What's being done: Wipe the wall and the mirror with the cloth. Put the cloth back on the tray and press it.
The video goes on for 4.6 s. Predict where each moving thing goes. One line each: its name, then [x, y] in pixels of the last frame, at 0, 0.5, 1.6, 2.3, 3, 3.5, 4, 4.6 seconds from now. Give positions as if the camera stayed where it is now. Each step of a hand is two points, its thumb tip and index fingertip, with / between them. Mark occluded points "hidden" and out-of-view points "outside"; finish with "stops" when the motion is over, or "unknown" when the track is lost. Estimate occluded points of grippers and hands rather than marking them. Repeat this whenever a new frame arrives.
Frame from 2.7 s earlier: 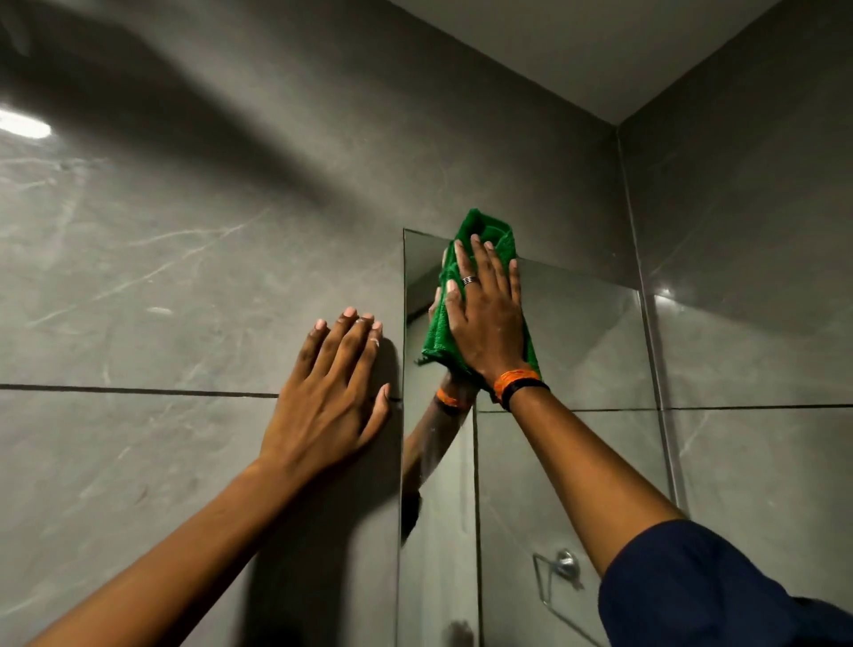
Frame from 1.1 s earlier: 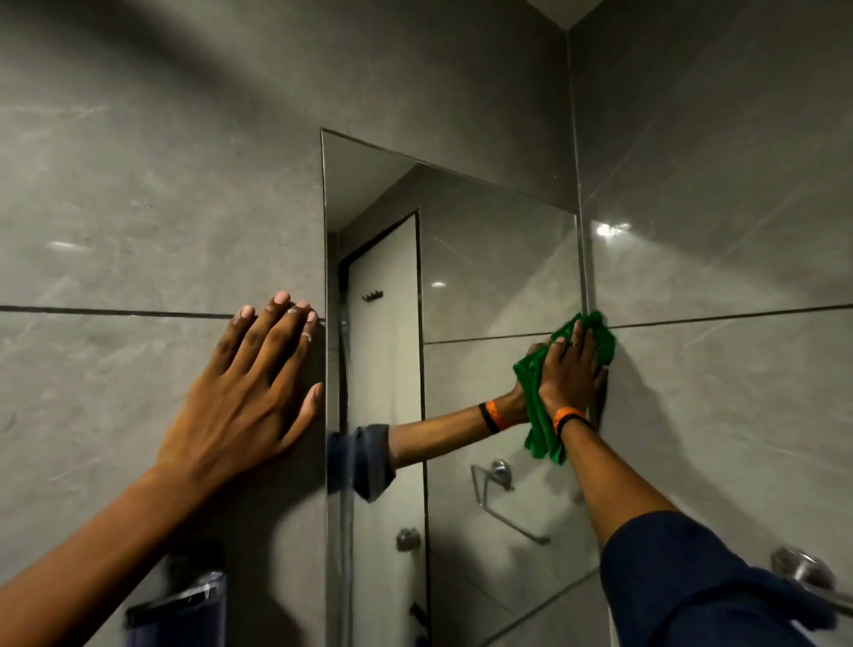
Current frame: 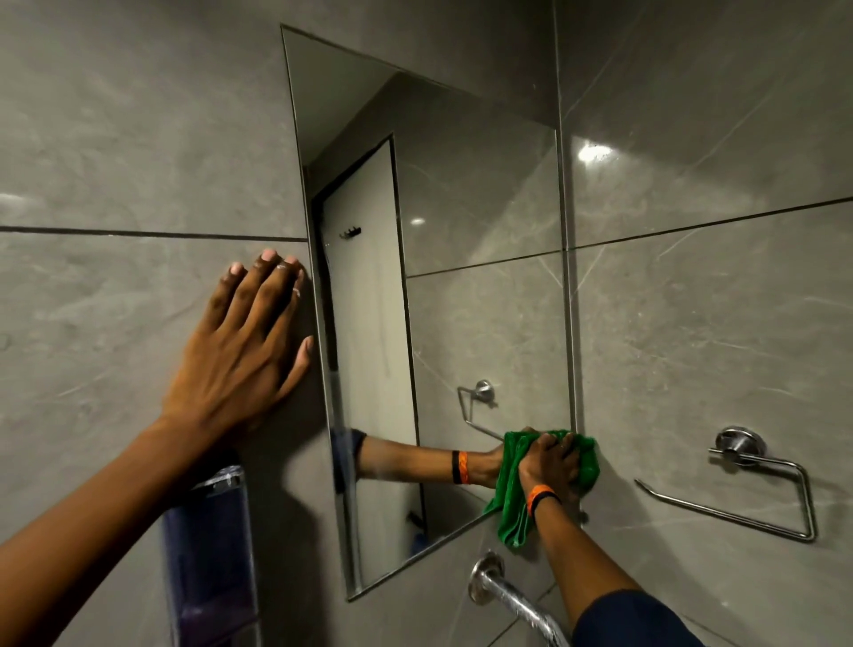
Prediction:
green cloth: [540, 478] [486, 530] [373, 309] [334, 110] outside outside outside outside
left hand: [309, 334]/[287, 266] [310, 331]/[288, 266] [248, 317]/[231, 243] [146, 211]/[107, 130] outside outside outside unknown
right hand: [551, 437]/[573, 438] [485, 483]/[508, 474] [339, 253]/[385, 227] [282, 52]/[314, 12] outside outside outside outside

